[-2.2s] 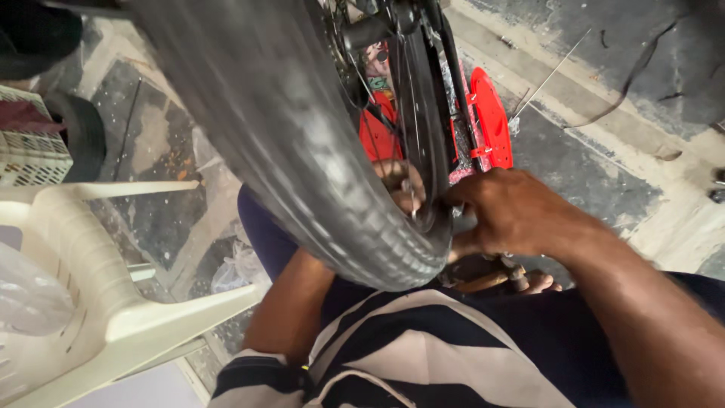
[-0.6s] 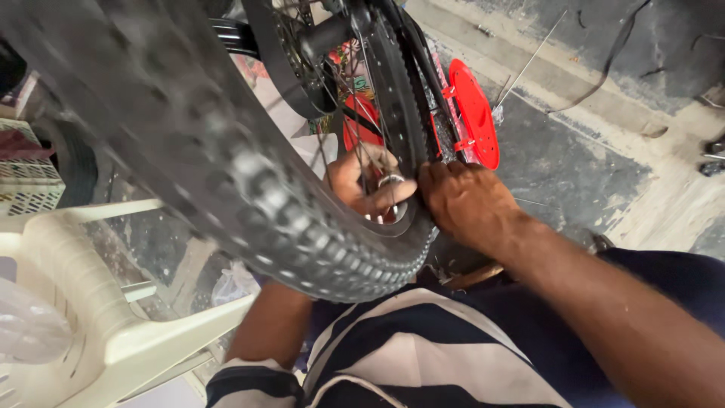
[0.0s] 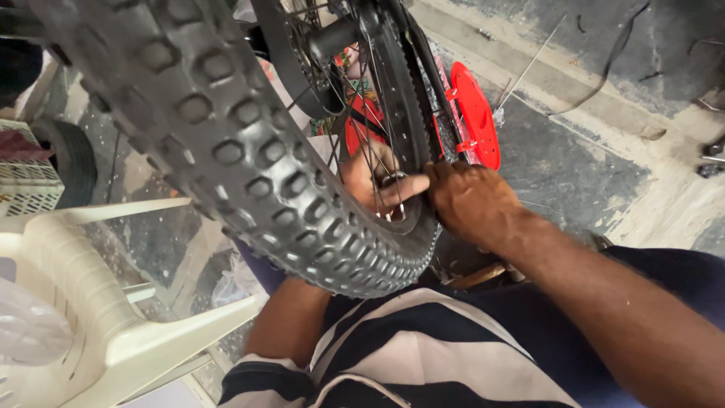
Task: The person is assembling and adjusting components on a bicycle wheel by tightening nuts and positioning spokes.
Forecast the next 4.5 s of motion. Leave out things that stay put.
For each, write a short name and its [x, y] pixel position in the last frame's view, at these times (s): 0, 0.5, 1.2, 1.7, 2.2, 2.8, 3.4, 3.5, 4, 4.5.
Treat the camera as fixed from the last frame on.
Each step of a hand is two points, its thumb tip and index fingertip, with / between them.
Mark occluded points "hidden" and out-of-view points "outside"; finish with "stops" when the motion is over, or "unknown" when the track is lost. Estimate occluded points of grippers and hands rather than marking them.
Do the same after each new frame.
bicycle wheel with black knobby tire: [249, 159] [240, 155] [254, 151] [258, 156] [267, 158] [275, 161] [266, 166] [261, 167] [251, 169] [257, 163]
round silver spoke wrench: [393, 180] [387, 200] [388, 179] [395, 175] [422, 162] [405, 176] [398, 177] [398, 174] [391, 200] [405, 181]
left hand: [419, 183]/[396, 178] [409, 204]/[411, 180] [404, 183]/[399, 174] [376, 152]/[369, 134] [379, 150]/[379, 109] [380, 149]/[381, 115] [374, 147]/[373, 121] [373, 144]/[374, 118] [359, 144]/[369, 127] [363, 137]/[378, 114]
right hand: [446, 196]/[437, 171] [445, 241]/[433, 201] [447, 216]/[433, 177] [399, 188]/[405, 164] [419, 163]/[403, 149] [421, 176]/[390, 163] [396, 197]/[406, 184] [394, 194]/[406, 172] [407, 198]/[379, 188] [408, 186]/[394, 180]

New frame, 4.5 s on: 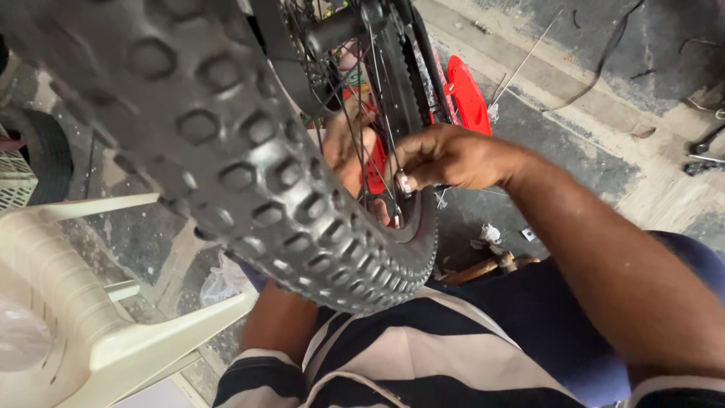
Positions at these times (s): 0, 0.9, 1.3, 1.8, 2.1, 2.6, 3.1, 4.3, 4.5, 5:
bicycle wheel with black knobby tire: [249, 164] [227, 165] [232, 166] [223, 173] [242, 172] [240, 169] [239, 160] [278, 143] [277, 143] [284, 144]
round silver spoke wrench: [403, 182] [404, 156] [401, 151] [400, 175] [400, 168] [399, 194] [398, 181] hidden hidden hidden
left hand: [361, 138]/[376, 113] [372, 142]/[372, 118] [374, 139]/[376, 119] [367, 148]/[375, 131] [372, 143]/[382, 130] [372, 141]/[383, 125] [364, 145]/[374, 132] [369, 169]/[345, 115] [349, 172]/[324, 124] [287, 113]/[245, 71]
right hand: [406, 187]/[391, 181] [417, 154]/[403, 138] [403, 161]/[403, 145] [403, 191]/[390, 182] [385, 177]/[404, 154] [393, 185]/[388, 177] [400, 197]/[393, 176] [414, 99]/[430, 88] stops

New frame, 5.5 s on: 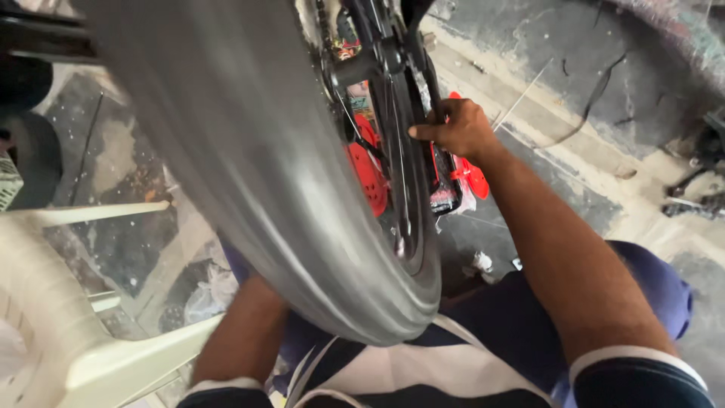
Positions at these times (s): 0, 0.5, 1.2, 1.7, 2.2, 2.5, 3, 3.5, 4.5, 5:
bicycle wheel with black knobby tire: [278, 170] [288, 164] [287, 164] [291, 164] [287, 163] [290, 163] [280, 162] [276, 164] [252, 181] [255, 178]
round silver spoke wrench: hidden hidden hidden hidden hidden hidden hidden [463, 111] [409, 170] [401, 174]
left hand: [336, 176]/[309, 133] [372, 209]/[361, 170] [384, 198]/[385, 169] [384, 266]/[397, 241] [397, 283]/[410, 261] [394, 267]/[405, 248] [396, 267]/[406, 251] [391, 261]/[400, 247] [385, 158]/[385, 154] [389, 171]/[395, 158]
right hand: [412, 126]/[432, 123] [413, 126]/[431, 124] [413, 125]/[431, 123] [413, 124]/[430, 121] [412, 124]/[430, 123] [413, 124]/[431, 122] [413, 124]/[430, 121] [447, 131]/[455, 108] [412, 180]/[404, 160] [397, 185]/[395, 167]

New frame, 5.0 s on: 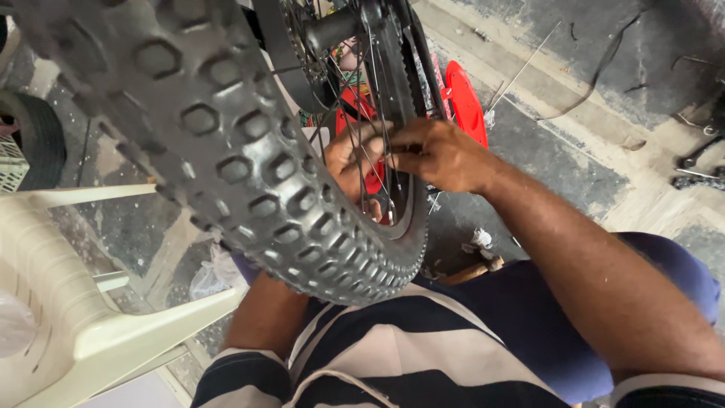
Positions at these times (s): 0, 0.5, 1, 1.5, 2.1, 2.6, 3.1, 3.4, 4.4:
bicycle wheel with black knobby tire: [244, 159] [273, 147] [241, 158] [210, 171] [200, 167] [204, 172] [216, 168] [217, 168] [248, 150]
round silver spoke wrench: [391, 152] [388, 154] [382, 185] [378, 163] [380, 166] [382, 165] [388, 164] [386, 191] [386, 170]
left hand: [378, 149]/[385, 136] [410, 146]/[386, 136] [388, 196]/[394, 180] [390, 172]/[390, 153] [382, 169]/[392, 154] [384, 178]/[390, 152] [395, 167]/[388, 159] [383, 199]/[394, 171] [370, 164]/[357, 115]
right hand: [387, 163]/[386, 146] [428, 203]/[417, 158] [431, 244]/[419, 181] [427, 230]/[417, 171] [430, 230]/[420, 177] [430, 229]/[419, 174] [431, 224]/[421, 178] [424, 272]/[415, 213] [398, 160]/[396, 149]

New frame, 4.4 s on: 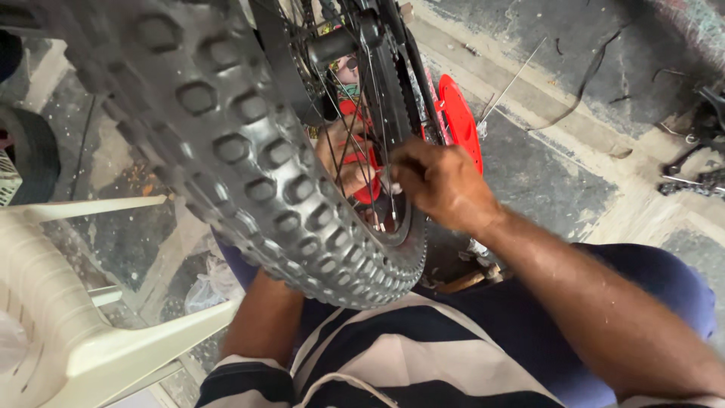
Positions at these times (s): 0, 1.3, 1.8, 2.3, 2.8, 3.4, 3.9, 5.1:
bicycle wheel with black knobby tire: [249, 159] [185, 202] [188, 208] [190, 215] [193, 223] [240, 162] [223, 166] hidden
round silver spoke wrench: [386, 178] hidden hidden hidden hidden [387, 172] [387, 191] [447, 102]
left hand: [371, 172]/[356, 124] [375, 183]/[371, 141] [383, 182]/[386, 145] [378, 183]/[386, 156] [371, 176]/[381, 160] [378, 157]/[388, 157] [384, 195]/[392, 173] unknown
right hand: [398, 168]/[395, 157] [363, 224]/[332, 213] [227, 396]/[198, 393] [233, 400]/[201, 403] [353, 223]/[337, 208] [389, 187]/[393, 172] [402, 185]/[410, 169] [427, 117]/[439, 99]

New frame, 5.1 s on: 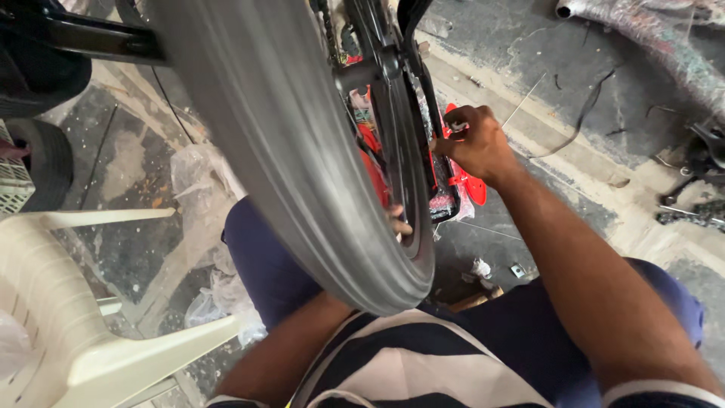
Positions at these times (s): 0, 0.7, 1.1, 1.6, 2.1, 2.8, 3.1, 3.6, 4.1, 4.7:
right hand: [438, 141]/[449, 124] [416, 140]/[436, 136] stops

